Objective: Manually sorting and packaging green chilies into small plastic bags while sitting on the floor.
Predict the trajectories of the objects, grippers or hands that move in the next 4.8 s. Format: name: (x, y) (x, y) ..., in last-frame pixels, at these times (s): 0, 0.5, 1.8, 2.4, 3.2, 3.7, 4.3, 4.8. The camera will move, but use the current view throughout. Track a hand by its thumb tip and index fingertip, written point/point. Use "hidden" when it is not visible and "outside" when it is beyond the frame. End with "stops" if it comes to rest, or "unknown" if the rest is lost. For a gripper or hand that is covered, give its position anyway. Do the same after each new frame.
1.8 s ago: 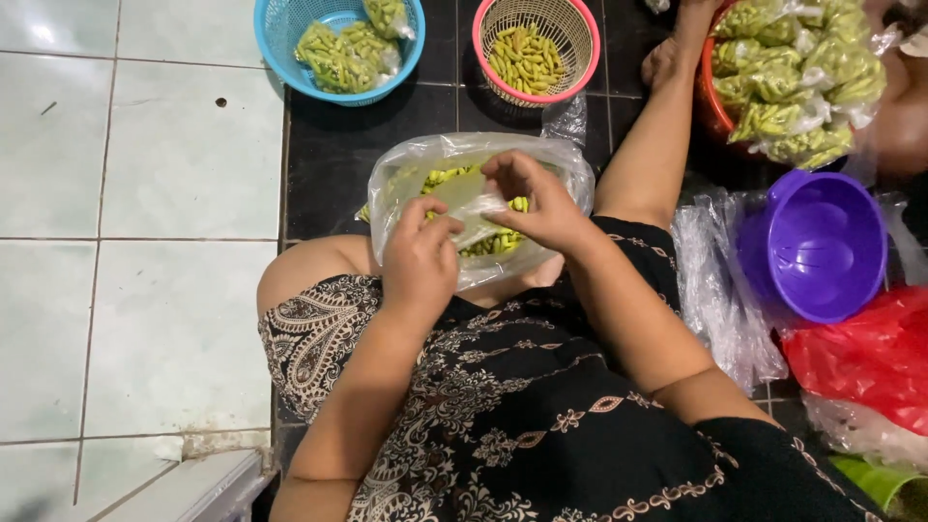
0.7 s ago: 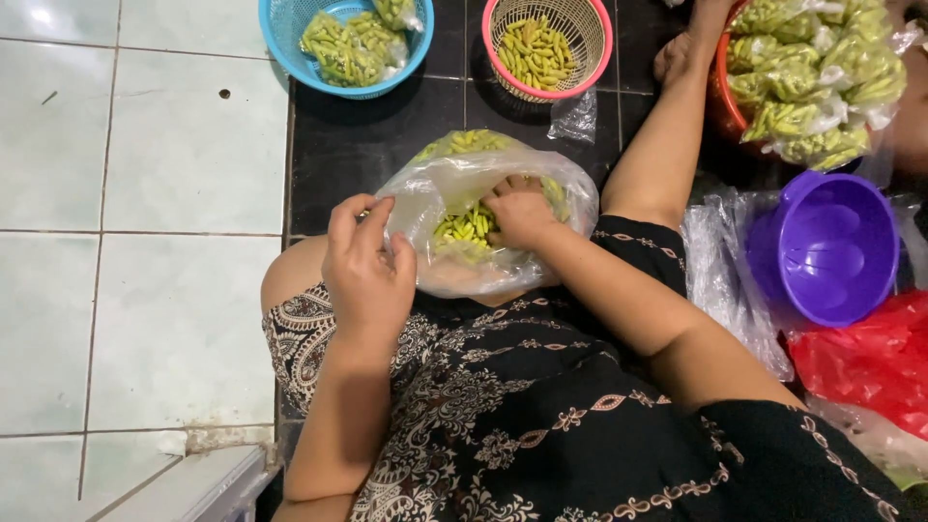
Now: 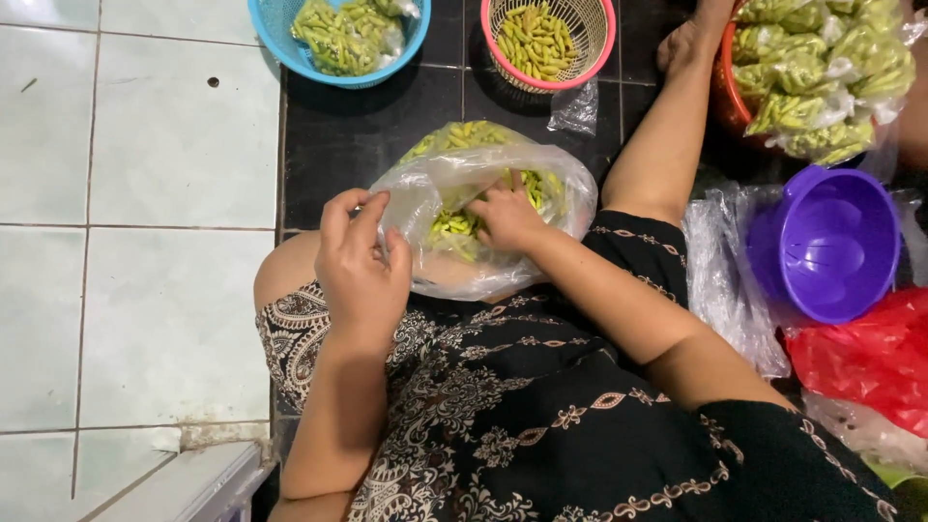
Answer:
small clear plastic bag: (407, 206) (407, 206) (392, 221) (392, 233) (507, 234) (480, 191) (434, 214) (429, 217)
left hand: (387, 229)/(385, 196) (387, 229)/(385, 198) (368, 242)/(366, 210) (364, 256)/(368, 224) (476, 242)/(494, 222) (450, 208)/(453, 165) (411, 242)/(404, 194) (408, 247)/(400, 199)
right hand: (479, 234)/(471, 211) (467, 213)/(471, 200) (503, 217)/(509, 209) (483, 239)/(492, 189) (473, 225)/(480, 190) (490, 241)/(482, 197) (484, 239)/(482, 212) (491, 194)/(501, 186)

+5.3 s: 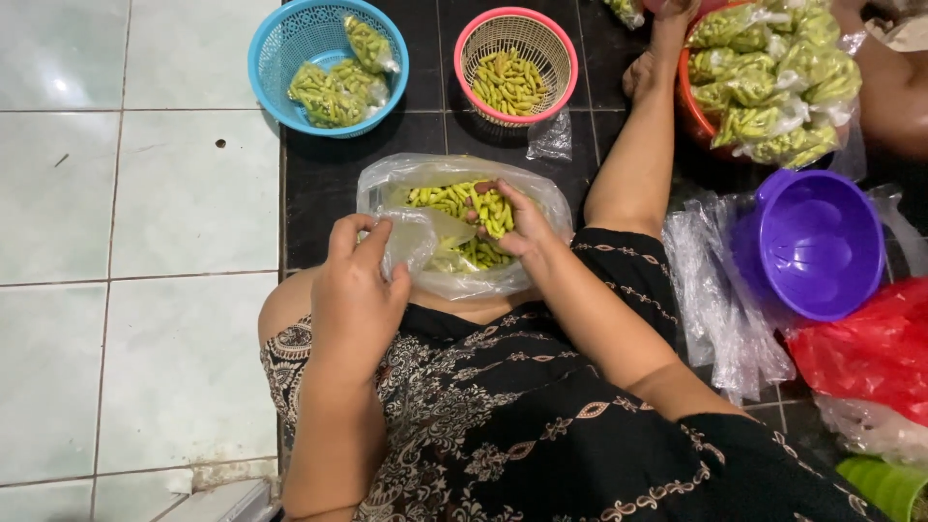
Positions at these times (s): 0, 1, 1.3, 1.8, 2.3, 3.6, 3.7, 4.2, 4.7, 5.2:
small clear plastic bag: (413, 239) (477, 204) (476, 205) (476, 206) (465, 201) (397, 203) (396, 204) (390, 208) (392, 205) (406, 205)
handful of green chilies: (493, 213) (513, 169) (504, 184) (495, 198) hidden hidden hidden hidden hidden hidden
left hand: (397, 270)/(387, 224) (481, 227)/(468, 195) (480, 226)/(469, 194) (481, 228)/(470, 191) (463, 219)/(459, 183) (381, 226)/(371, 186) (379, 225)/(369, 186) (377, 228)/(367, 187) (380, 228)/(371, 188) (394, 226)/(385, 187)
right hand: (502, 180)/(481, 186) (536, 140)/(530, 129) (523, 145)/(525, 138) (530, 157)/(515, 149) (586, 163)/(504, 157) (431, 255)/(424, 208) (432, 251)/(424, 205) (439, 253)/(438, 214) (458, 226)/(464, 202) (499, 189)/(472, 190)

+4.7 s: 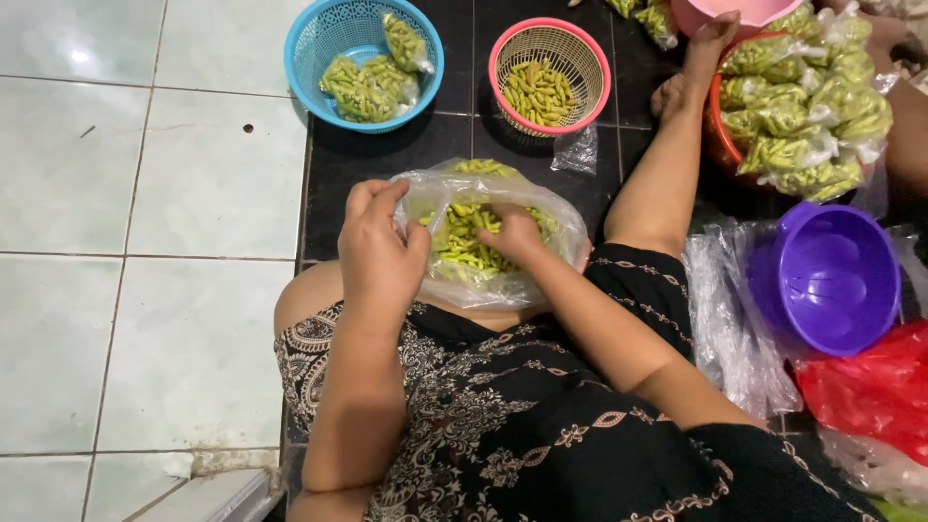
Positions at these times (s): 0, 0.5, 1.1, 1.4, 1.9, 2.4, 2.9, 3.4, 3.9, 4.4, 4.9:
small clear plastic bag: (423, 206) (436, 207) (450, 206) (473, 208) (489, 212) (493, 212) (491, 211) (424, 203) (431, 212) stops
handful of green chilies: hidden (506, 228) (524, 217) (551, 176) (540, 181) (534, 187) (521, 190) hidden hidden hidden hidden
left hand: (410, 228)/(404, 188) (423, 228)/(418, 188) (439, 228)/(434, 191) (462, 231)/(458, 191) (492, 232)/(482, 194) (497, 237)/(484, 197) (494, 237)/(481, 200) (407, 214)/(401, 172) (417, 224)/(413, 183) (417, 230)/(411, 190) (419, 232)/(414, 194)
right hand: (476, 230)/(483, 207) (521, 197)/(494, 196) (553, 179)/(518, 184) (601, 135)/(555, 135) (587, 145)/(545, 143) (571, 158)/(545, 155) (589, 177)/(528, 167) (484, 223)/(480, 221) (464, 280)/(454, 227) (466, 271)/(461, 226) (471, 274)/(468, 229)

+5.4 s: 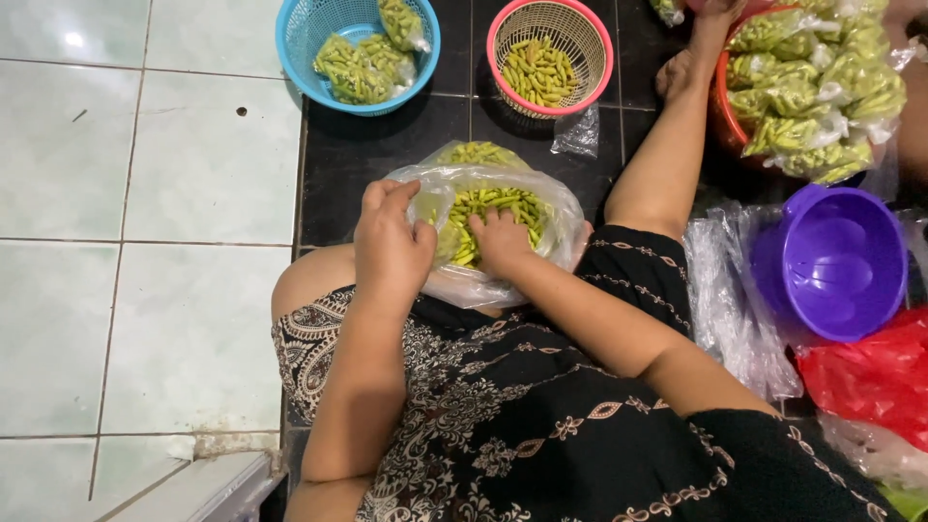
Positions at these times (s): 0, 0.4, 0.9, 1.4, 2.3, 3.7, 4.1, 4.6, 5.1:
small clear plastic bag: (431, 204) (432, 214) (441, 212) (478, 207) (483, 212) (460, 201) (461, 193) (464, 187) (466, 197)
handful of green chilies: hidden (492, 218) (504, 215) (548, 186) (524, 185) hidden hidden hidden hidden
left hand: (418, 226)/(415, 188) (416, 238)/(419, 201) (426, 239)/(426, 197) (468, 236)/(469, 194) (488, 241)/(474, 199) (446, 217)/(460, 183) (442, 200)/(446, 178) (437, 182)/(437, 162) (428, 163)/(432, 159)
right hand: (482, 264)/(478, 223) (487, 232)/(487, 213) (520, 175)/(492, 188) (581, 148)/(544, 143) (557, 152)/(526, 148) (464, 194)/(471, 183) (470, 178)/(474, 158) (478, 178)/(472, 173) (492, 181)/(501, 185)

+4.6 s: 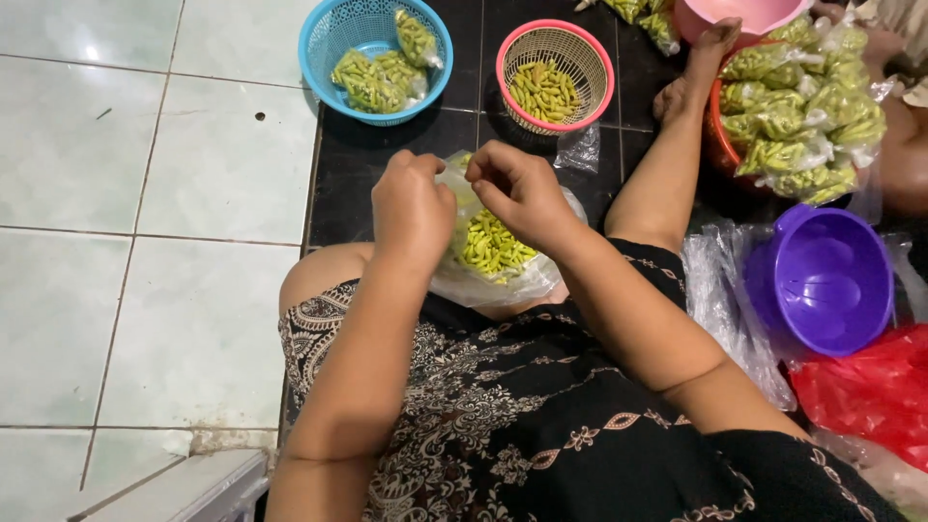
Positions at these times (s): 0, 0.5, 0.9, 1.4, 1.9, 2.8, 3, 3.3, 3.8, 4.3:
small clear plastic bag: (461, 196) (463, 205) (463, 202) (476, 196) (508, 187) (507, 195) (500, 203) (505, 245) (500, 224) (472, 239)
left hand: (435, 190)/(436, 172) (427, 172)/(432, 168) (419, 165)/(428, 140) (459, 165)/(453, 156) (440, 185)/(429, 181) (493, 283)/(470, 173) (526, 273)/(490, 212) (539, 255)/(531, 268) (498, 256)/(498, 250) (482, 256)/(477, 239)
right hand: (475, 187)/(469, 182) (489, 190)/(497, 193) (501, 193)/(505, 180) (480, 173)/(463, 165) (529, 159)/(504, 139) (526, 177)/(502, 168) (499, 199)/(479, 190) (530, 173)/(494, 160) (505, 240)/(440, 232) (534, 222)/(555, 220)

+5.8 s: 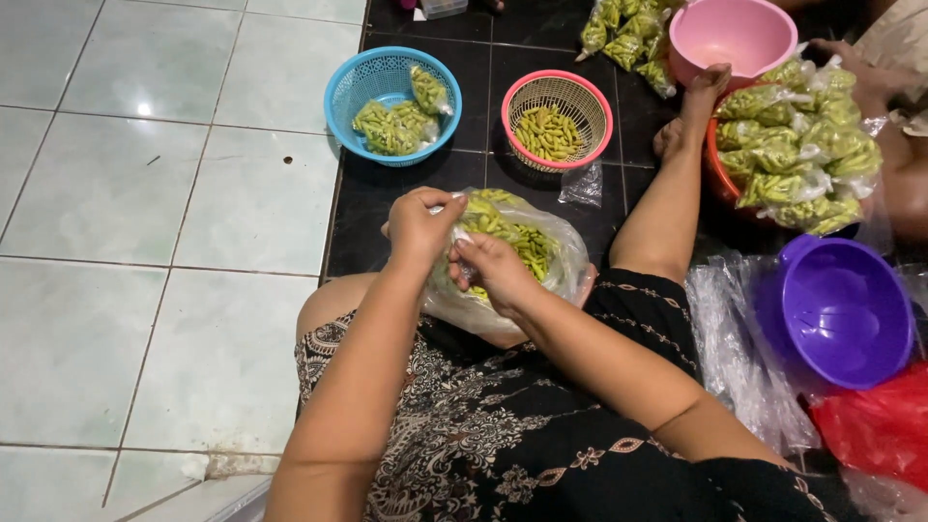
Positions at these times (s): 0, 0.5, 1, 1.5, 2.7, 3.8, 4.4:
small clear plastic bag: (467, 232) (485, 255) (482, 299) (499, 307) (472, 277) (495, 306) (432, 132)
left hand: (465, 205)/(457, 205) (484, 231)/(481, 230) (497, 283)/(491, 275) (523, 305)/(507, 287) (482, 272)/(492, 265) (514, 300)/(514, 294) (437, 310)/(426, 297)
right hand: (457, 239)/(453, 253) (496, 234)/(516, 245) (512, 259)/(507, 249) (526, 299)/(496, 259) (512, 290)/(503, 287) (510, 296)/(523, 301) (441, 109)/(452, 112)

